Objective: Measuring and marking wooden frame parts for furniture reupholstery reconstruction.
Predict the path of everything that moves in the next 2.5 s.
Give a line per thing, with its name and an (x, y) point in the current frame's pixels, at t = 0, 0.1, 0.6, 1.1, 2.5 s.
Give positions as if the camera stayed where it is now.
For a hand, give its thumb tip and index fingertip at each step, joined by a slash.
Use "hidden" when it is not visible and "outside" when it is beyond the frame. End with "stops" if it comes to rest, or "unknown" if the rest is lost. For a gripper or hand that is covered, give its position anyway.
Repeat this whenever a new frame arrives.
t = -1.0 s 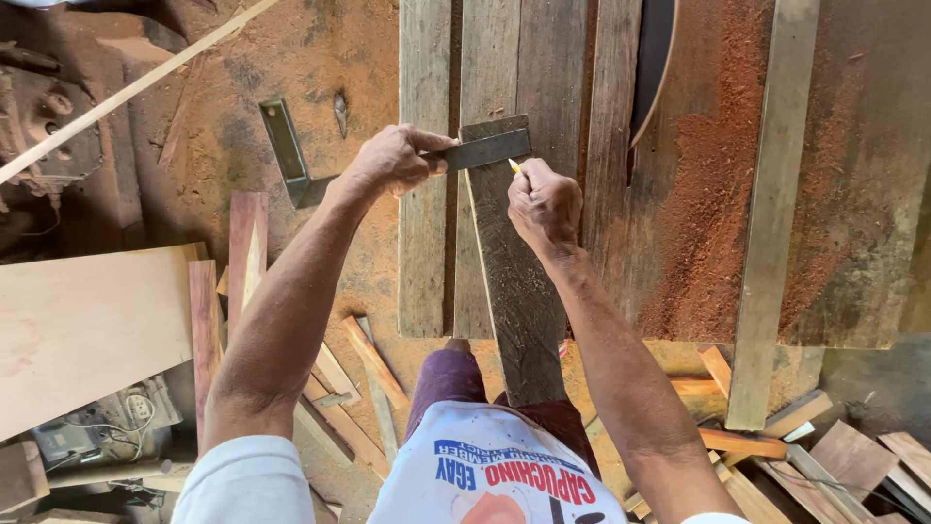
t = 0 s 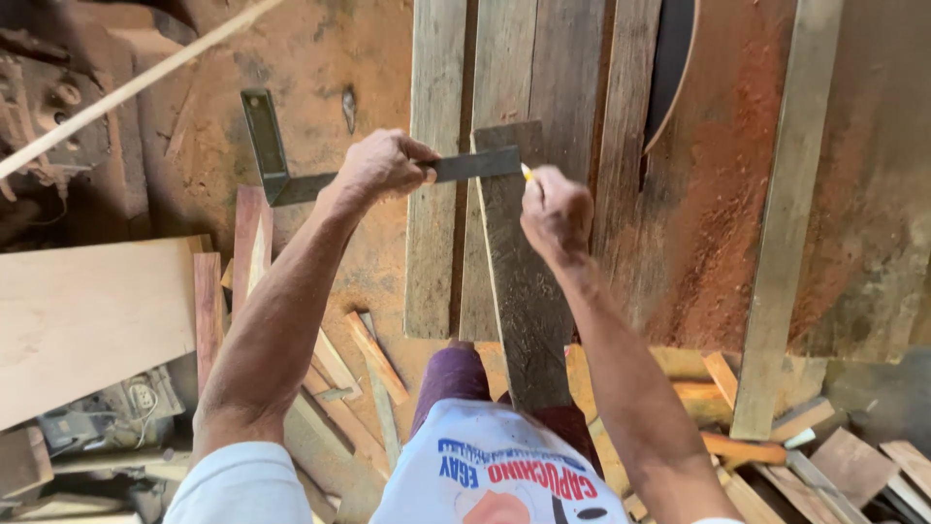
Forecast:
yellow pencil: (528, 173) (527, 160) (537, 165) (544, 164) (507, 183)
right hand: (541, 176)/(532, 183) (539, 167)/(531, 173) (548, 172)/(540, 169) (551, 172)/(547, 166) (515, 185)/(509, 192)

